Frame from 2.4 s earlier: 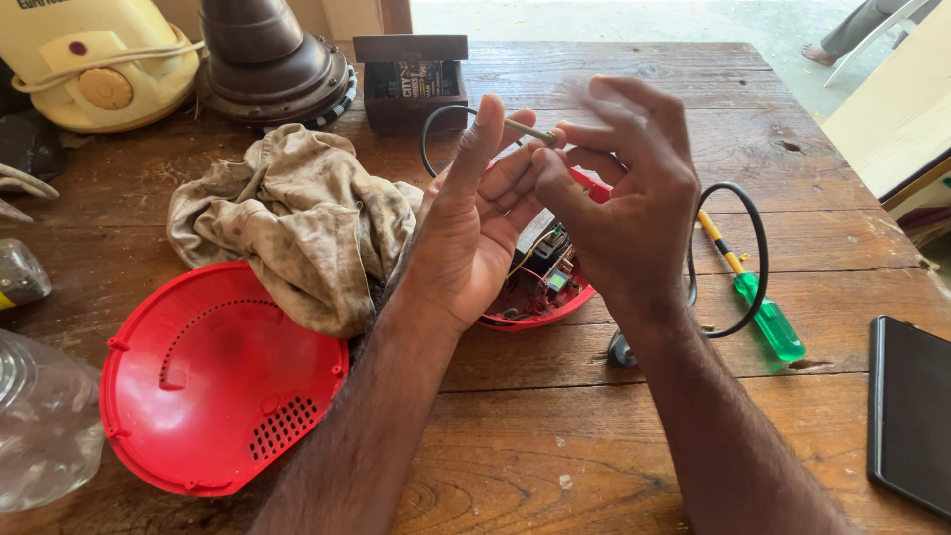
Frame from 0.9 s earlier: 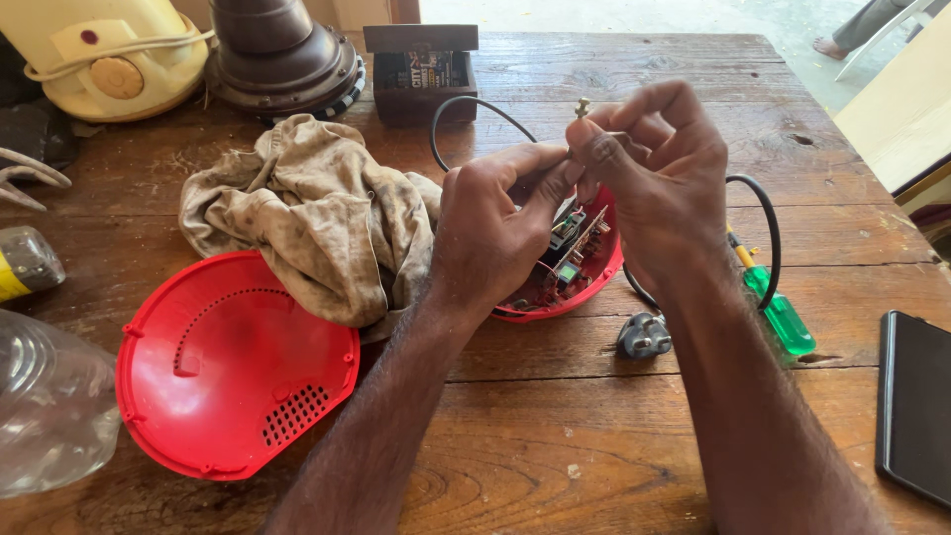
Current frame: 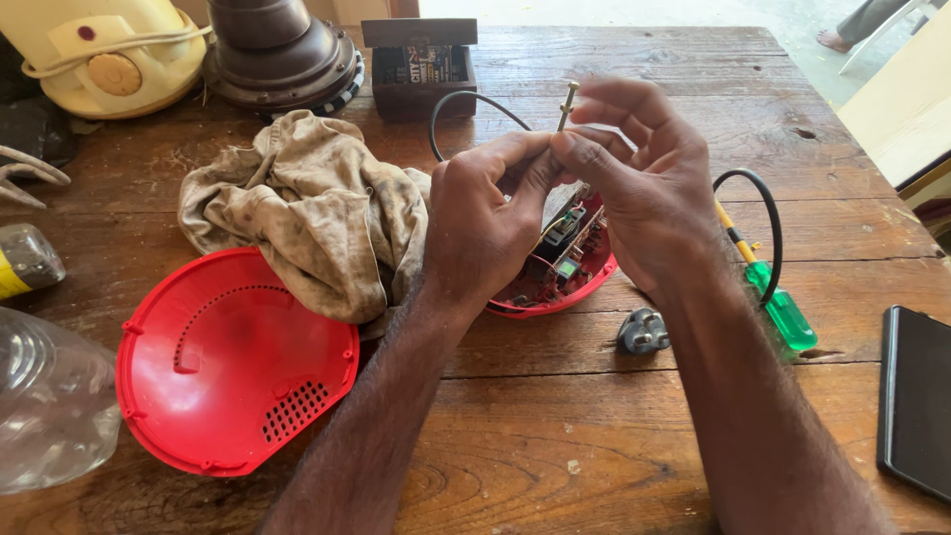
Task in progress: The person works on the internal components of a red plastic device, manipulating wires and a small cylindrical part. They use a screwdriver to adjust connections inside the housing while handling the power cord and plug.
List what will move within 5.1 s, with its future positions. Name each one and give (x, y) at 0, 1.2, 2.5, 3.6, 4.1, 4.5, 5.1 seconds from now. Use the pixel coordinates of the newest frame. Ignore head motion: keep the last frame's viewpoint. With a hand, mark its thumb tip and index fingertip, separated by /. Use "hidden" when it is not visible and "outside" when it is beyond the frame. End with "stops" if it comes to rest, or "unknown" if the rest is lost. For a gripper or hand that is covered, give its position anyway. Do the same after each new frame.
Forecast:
long metal bolt with small nut: (568, 107) (567, 105) (574, 154) (537, 110) (536, 132) (554, 147) (553, 148)
left hand: (564, 154)/(567, 138) (564, 151)/(565, 130) (554, 146)/(539, 106) (490, 104)/(491, 85) (485, 120)/(504, 74) (517, 153)/(495, 74) (518, 153)/(524, 86)
right hand: (570, 148)/(591, 99) (573, 151)/(584, 117) (598, 123)/(590, 130) (592, 129)/(578, 111) (595, 128)/(578, 112) (600, 126)/(583, 112) (588, 131)/(578, 122)

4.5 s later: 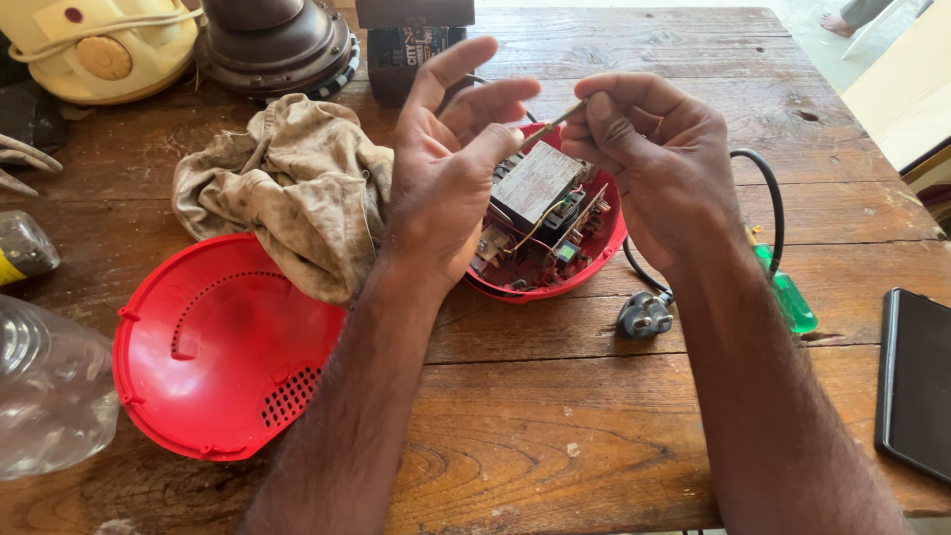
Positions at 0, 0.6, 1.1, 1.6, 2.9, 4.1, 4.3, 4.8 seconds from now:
long metal bolt with small nut: (553, 125) (551, 126) (561, 109) (563, 106) (544, 93) (541, 90) (532, 102) (518, 107)
left hand: (515, 131)/(492, 49) (515, 131)/(522, 61) (525, 111)/(515, 85) (540, 122)/(513, 65) (496, 89)/(509, 88) (477, 91)/(508, 75) (476, 93)/(519, 75) (462, 86)/(504, 82)
right hand: (600, 102)/(582, 89) (587, 108)/(577, 99) (587, 107)/(578, 95) (593, 100)/(581, 85) (603, 99)/(600, 73) (579, 101)/(565, 90) (564, 113)/(556, 99) (537, 127)/(549, 91)

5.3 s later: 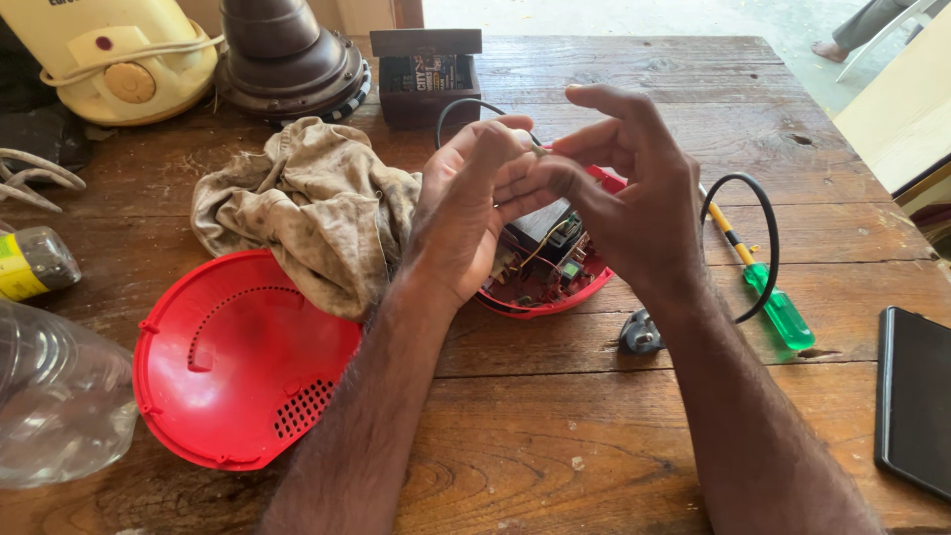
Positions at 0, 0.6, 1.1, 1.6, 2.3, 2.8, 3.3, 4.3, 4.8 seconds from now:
long metal bolt with small nut: (532, 147) (549, 157) (544, 155) (554, 163) (556, 162) (544, 126) (539, 129) (535, 135) (531, 137)
left hand: (498, 128)/(526, 124) (515, 134)/(536, 127) (521, 133)/(537, 126) (524, 131)/(535, 127) (523, 135)/(539, 127) (510, 117)/(534, 99) (508, 120)/(519, 119) (501, 124)/(506, 112) (492, 124)/(506, 127)
right hand: (551, 147)/(574, 93) (572, 142)/(588, 84) (569, 148)/(582, 97) (581, 142)/(584, 108) (596, 126)/(583, 111) (555, 147)/(563, 137) (550, 150)/(550, 137) (546, 152)/(546, 144) (542, 158)/(543, 146)

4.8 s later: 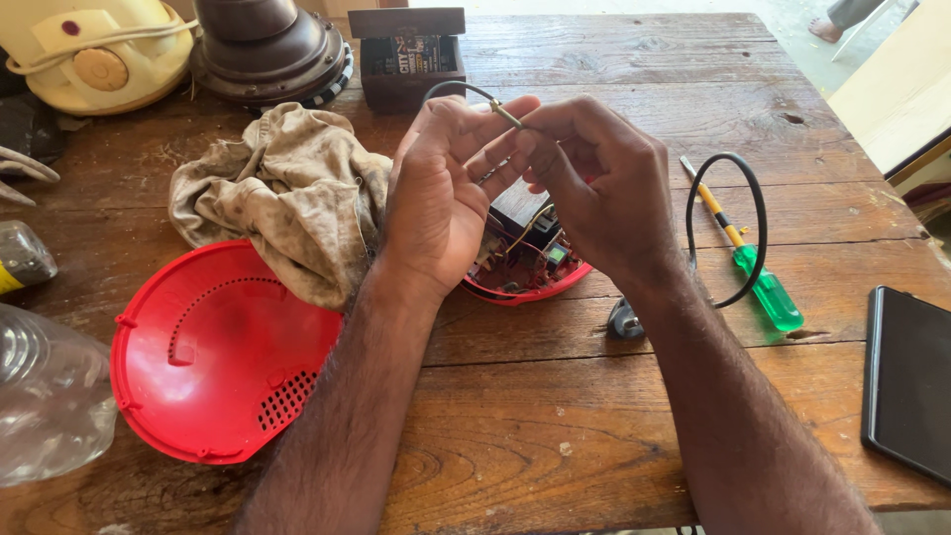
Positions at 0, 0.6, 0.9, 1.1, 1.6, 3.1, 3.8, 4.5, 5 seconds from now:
long metal bolt with small nut: (508, 116) (523, 115) (542, 113) (521, 118) (524, 149) (584, 174) (591, 184) (587, 183) (591, 176)
left hand: (466, 103)/(482, 106) (495, 94)/(500, 102) (514, 107)/(517, 119) (499, 99)/(496, 132) (500, 115)/(493, 154) (527, 128)/(521, 139) (525, 131)/(519, 139) (525, 133)/(519, 141) (532, 128)/(522, 138)
right hand: (520, 138)/(521, 125) (536, 135)/(543, 118) (559, 123)/(555, 100) (560, 119)/(539, 116) (545, 159)/(527, 149) (588, 189)/(591, 179) (600, 206)/(592, 190) (586, 203)/(587, 184) (610, 189)/(597, 184)

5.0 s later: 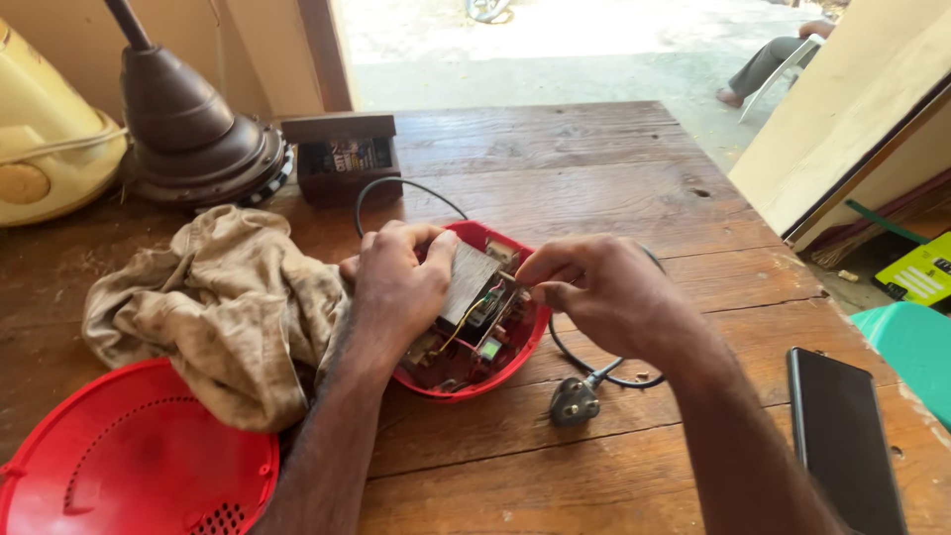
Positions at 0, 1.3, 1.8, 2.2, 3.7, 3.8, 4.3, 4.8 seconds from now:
long metal bolt with small nut: (511, 279) (504, 280) (506, 282) (505, 283) (504, 280) (504, 280) (495, 276) (493, 270)
right hand: (529, 292)/(518, 285) (521, 298)/(518, 286) (525, 294)/(516, 285) (519, 301)/(513, 290) (519, 294)/(529, 292) (518, 295)/(523, 292) (504, 292)/(509, 288) (495, 282)/(507, 286)

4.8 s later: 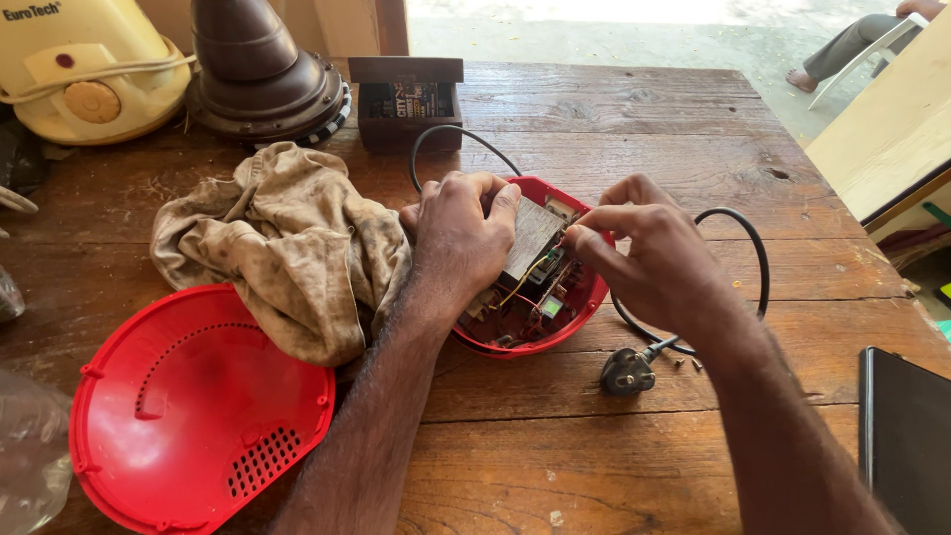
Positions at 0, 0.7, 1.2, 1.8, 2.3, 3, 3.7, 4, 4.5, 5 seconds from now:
right hand: (569, 239)/(577, 246) (593, 219)/(580, 243) (573, 255)/(583, 253) (585, 229)/(576, 247) (576, 248)/(573, 245) (578, 244)/(583, 246) (569, 241)/(574, 252) stops

